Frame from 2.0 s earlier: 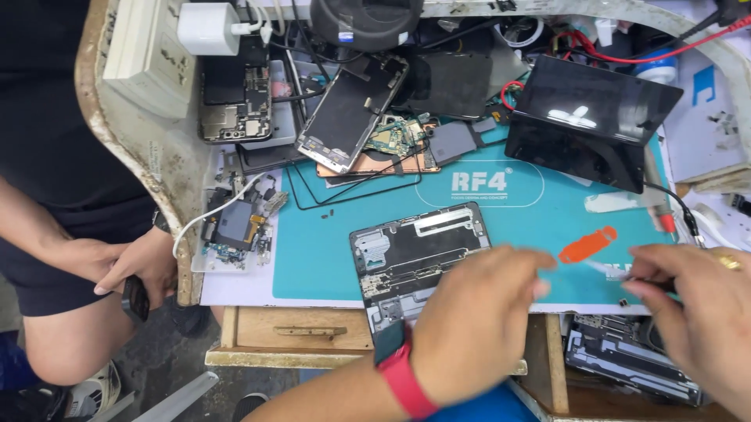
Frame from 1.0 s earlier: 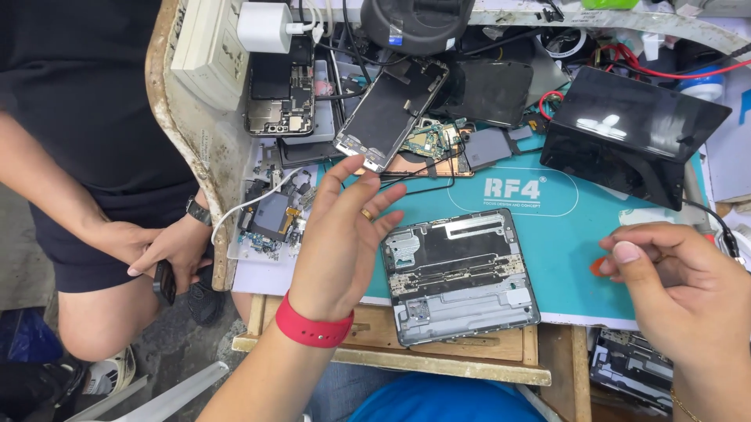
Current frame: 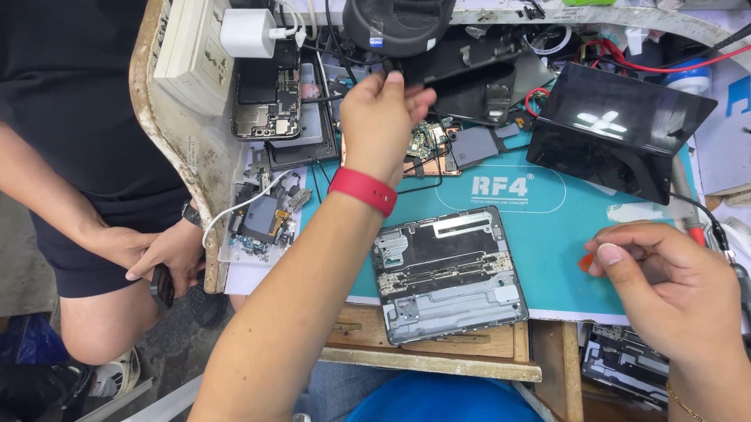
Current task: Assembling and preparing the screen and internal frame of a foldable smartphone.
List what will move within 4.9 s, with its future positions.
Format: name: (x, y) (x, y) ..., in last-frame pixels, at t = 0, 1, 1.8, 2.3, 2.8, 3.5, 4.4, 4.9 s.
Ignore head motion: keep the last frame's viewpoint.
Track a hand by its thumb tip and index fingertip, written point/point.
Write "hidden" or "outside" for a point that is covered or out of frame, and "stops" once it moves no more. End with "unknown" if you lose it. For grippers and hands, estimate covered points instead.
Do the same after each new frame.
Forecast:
foldable black display panel with copper back: (616, 131) (610, 131) (628, 155) (657, 164) (657, 180) (667, 181) (676, 209) (739, 281)
black phone screen with silver bracket: (452, 73) (423, 79) (434, 91) (431, 96) (442, 98) (471, 71) (466, 80) (466, 80)
green circuit board with cameras: (425, 142) (425, 142) (425, 142) (421, 154) (419, 164) hidden (405, 149) (405, 149)
left hand: (394, 77)/(399, 72) (374, 198)/(379, 168) (395, 88)/(391, 90) (410, 83)/(405, 85) (409, 90)/(413, 95) (445, 71)/(438, 80) (464, 172)/(474, 146) (449, 276)/(447, 247)
right hand: (605, 248)/(601, 247) (613, 186)/(591, 158) (681, 242)/(644, 203) (698, 261)/(663, 217) (701, 269)/(664, 233) (710, 268)/(670, 231) (675, 282)/(694, 254) (677, 253)/(607, 228)

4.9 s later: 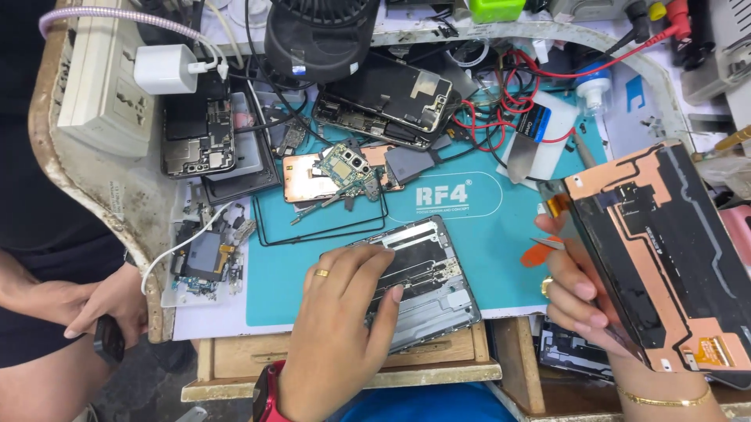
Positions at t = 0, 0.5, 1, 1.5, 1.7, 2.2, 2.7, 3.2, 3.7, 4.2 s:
foldable black display panel with copper back: (651, 258) (635, 278) (611, 357) (634, 349) (640, 357) (655, 352) (624, 291) (634, 314) (647, 322) (654, 341)
foldable phone internal frame: (413, 285) (396, 285) (396, 285) (401, 291) (409, 307) (409, 307) (405, 284) (407, 289) (445, 257) (461, 244)
left hand: (397, 290)/(394, 260) (476, 316)/(474, 286) (503, 316)/(504, 321) (442, 272)/(431, 224) (419, 286)/(453, 234) (478, 258)/(492, 245) (332, 348)/(323, 331) (346, 315)/(329, 283) (367, 289)/(361, 259) (382, 265)/(379, 237)
right hand: (599, 239)/(539, 223) (608, 268)/(528, 275) (558, 317)/(519, 293) (579, 327)/(533, 296) (601, 327)/(544, 304) (634, 327)/(620, 327) (634, 303)/(601, 279) (634, 311)/(594, 297) (651, 315)/(596, 295) (630, 315)/(584, 308)

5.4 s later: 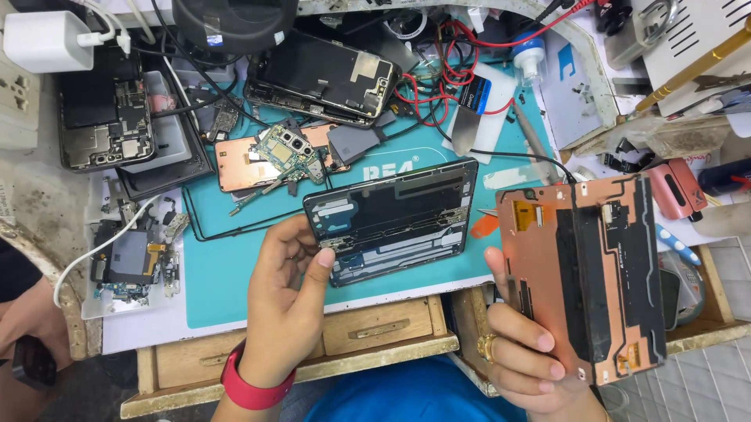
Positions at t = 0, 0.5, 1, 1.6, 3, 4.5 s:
foldable black display panel with copper back: (583, 279) (597, 307) (570, 327) (465, 312) (476, 325) (410, 243)
foldable phone internal frame: (393, 225) (405, 225) (412, 227) (423, 242) (464, 284) (408, 178)
left hand: (328, 253)/(317, 224) (328, 256)/(323, 226) (324, 259)/(326, 232) (321, 274)/(330, 264) (322, 299)/(336, 310) (305, 248)/(310, 216)
right hand: (538, 292)/(489, 256) (539, 289)/(493, 277) (600, 298)/(568, 290) (512, 306)/(514, 295) (522, 328)/(522, 306) (464, 193)/(483, 173)

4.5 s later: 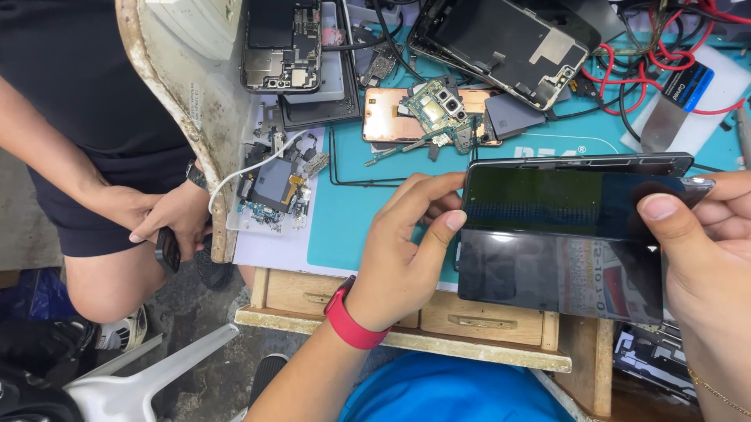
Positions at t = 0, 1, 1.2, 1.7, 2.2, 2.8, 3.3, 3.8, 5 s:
left hand: (458, 212)/(467, 180) (458, 213)/(470, 182) (457, 214)/(470, 183) (458, 215)/(468, 184) (458, 217)/(468, 185) (479, 210)/(469, 197) (482, 212)/(468, 203) (482, 212)/(467, 200) (454, 379)/(488, 392)
right hand: (652, 197)/(682, 179) (653, 199)/(666, 180) (654, 200)/(665, 182) (655, 196)/(680, 178) (652, 195)/(668, 179) (648, 196)/(661, 179) (646, 195)/(660, 180) (683, 207)/(709, 167) unknown

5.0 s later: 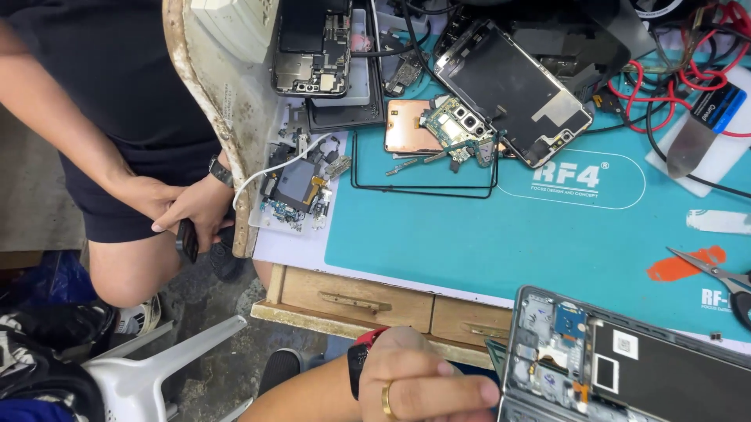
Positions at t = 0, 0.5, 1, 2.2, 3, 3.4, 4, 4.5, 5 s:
foldable black display panel with copper back: hidden hidden (627, 279) (600, 240) (593, 246) stops
foldable phone internal frame: hidden hidden (637, 199) (603, 166) (597, 172) (596, 174) (606, 174) stops
left hand: (463, 391)/(497, 405) (475, 391)/(493, 417) (529, 233)/(513, 214) (466, 201)/(501, 173) (507, 202)/(499, 188) (508, 201)/(499, 193) (508, 199)/(500, 196) (509, 198)/(498, 200) (512, 200)/(498, 203)

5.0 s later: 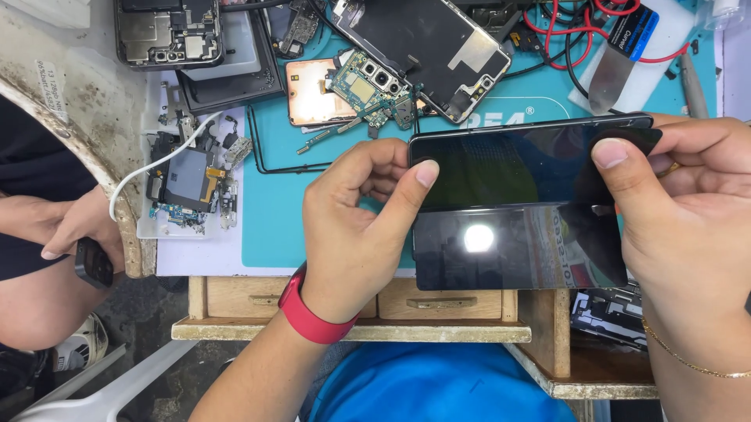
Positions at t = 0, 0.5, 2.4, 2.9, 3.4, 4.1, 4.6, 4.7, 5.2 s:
foldable black display panel with copper back: (522, 206) (520, 207) hidden (587, 195) (672, 289) (369, 271) (342, 267) (343, 267) (366, 272)
foldable phone internal frame: (528, 124) (528, 128) (605, 317) (648, 310) (583, 254) hidden hidden hidden hidden
black phone screen with silver bracket: (425, 49) (425, 49) (425, 49) (425, 49) (425, 49) (425, 49) (472, 17) (488, 11) outside
left hand: (429, 168)/(416, 173) (427, 169)/(414, 172) (498, 299)/(509, 296) (544, 346)/(553, 234) (396, 360)/(485, 238) (234, 300)/(285, 232) (218, 311)/(254, 244) (219, 311)/(257, 244) (239, 309)/(276, 249)
right hand: (609, 144)/(643, 138) (608, 143)/(676, 129) unknown

